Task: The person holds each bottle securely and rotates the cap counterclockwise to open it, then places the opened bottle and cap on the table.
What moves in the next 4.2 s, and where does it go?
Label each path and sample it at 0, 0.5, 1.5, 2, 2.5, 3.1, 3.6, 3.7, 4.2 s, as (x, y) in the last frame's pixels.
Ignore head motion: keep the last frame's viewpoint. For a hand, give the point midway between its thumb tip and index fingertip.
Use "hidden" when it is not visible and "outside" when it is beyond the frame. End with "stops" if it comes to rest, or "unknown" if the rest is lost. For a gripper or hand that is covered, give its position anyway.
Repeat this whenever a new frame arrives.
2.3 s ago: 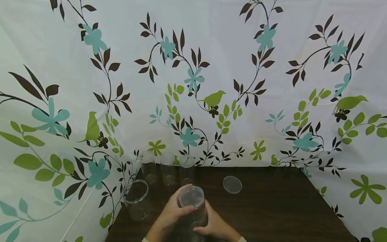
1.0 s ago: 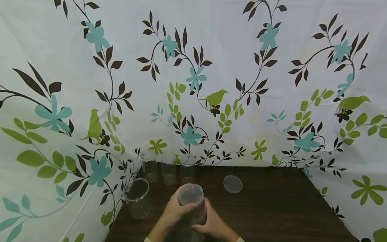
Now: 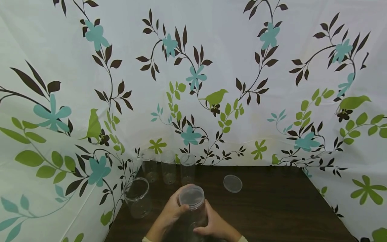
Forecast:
clear plastic jar: (195, 214) (196, 208) (197, 210) (198, 205) (198, 209) (198, 205) (200, 207) (199, 211) (198, 206)
translucent round jar lid: (192, 196) (191, 192) (193, 193) (195, 188) (194, 192) (194, 190) (197, 191) (195, 194) (194, 191)
right hand: (193, 217) (194, 210) (195, 212) (196, 208) (197, 213) (197, 210) (198, 211) (198, 213) (196, 210)

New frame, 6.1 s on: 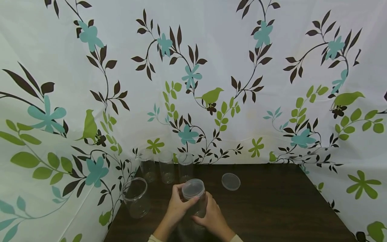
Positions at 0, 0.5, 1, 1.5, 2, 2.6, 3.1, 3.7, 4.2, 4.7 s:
clear plastic jar: (196, 204) (196, 208) (195, 209) (196, 204) (193, 214) (195, 204) (193, 213) (195, 206) (195, 208) (193, 210)
translucent round jar lid: (193, 188) (195, 191) (192, 193) (192, 188) (189, 197) (192, 188) (190, 197) (191, 190) (193, 191) (189, 194)
right hand: (195, 207) (195, 212) (193, 213) (194, 209) (192, 215) (193, 207) (191, 216) (192, 210) (193, 212) (190, 216)

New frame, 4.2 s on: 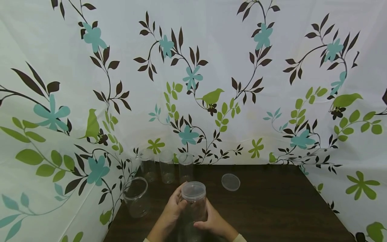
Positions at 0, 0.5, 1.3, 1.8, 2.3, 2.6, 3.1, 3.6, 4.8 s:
clear plastic jar: (195, 207) (193, 210) (194, 204) (197, 201) (198, 199) (197, 200) (196, 201) (203, 194) (210, 175)
translucent round jar lid: (193, 190) (189, 193) (187, 188) (174, 190) (172, 192) (171, 191) (169, 191) (170, 199) (164, 209)
left hand: (185, 192) (187, 196) (184, 192) (173, 194) (171, 195) (169, 194) (167, 192) (168, 199) (162, 213)
right hand: (193, 211) (191, 215) (192, 209) (196, 206) (197, 205) (196, 205) (196, 206) (202, 199) (211, 176)

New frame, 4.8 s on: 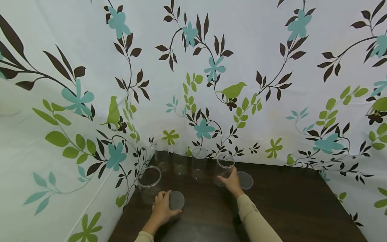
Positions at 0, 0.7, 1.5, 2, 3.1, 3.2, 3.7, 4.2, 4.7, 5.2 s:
translucent round jar lid: (176, 201) (172, 206) stops
clear plastic jar: (199, 166) (199, 166) (199, 166) (199, 166) (201, 178) (201, 181) (204, 198) (204, 202) (207, 205) (207, 205)
translucent round jar lid: (200, 153) (200, 153) (200, 153) (200, 153) (200, 162) (200, 164) (201, 183) (202, 188) (205, 190) (204, 191)
left hand: (174, 204) (170, 211) (169, 212) (168, 213) (167, 208) (170, 201) (195, 185) (202, 191) (207, 191) (206, 194)
right hand: (225, 173) (223, 174) (208, 183) (199, 165) (199, 174) (199, 177) (201, 196) (203, 203) (202, 209) (201, 209)

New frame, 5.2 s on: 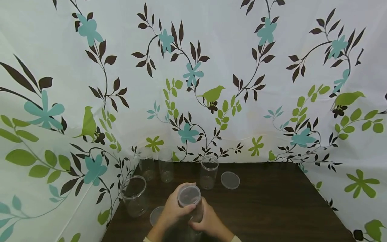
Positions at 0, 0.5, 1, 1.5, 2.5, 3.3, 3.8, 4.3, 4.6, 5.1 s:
left hand: (192, 198) (191, 196) (188, 193) (188, 195) (188, 195) (186, 195) (187, 194) (183, 193) (185, 195) (188, 193)

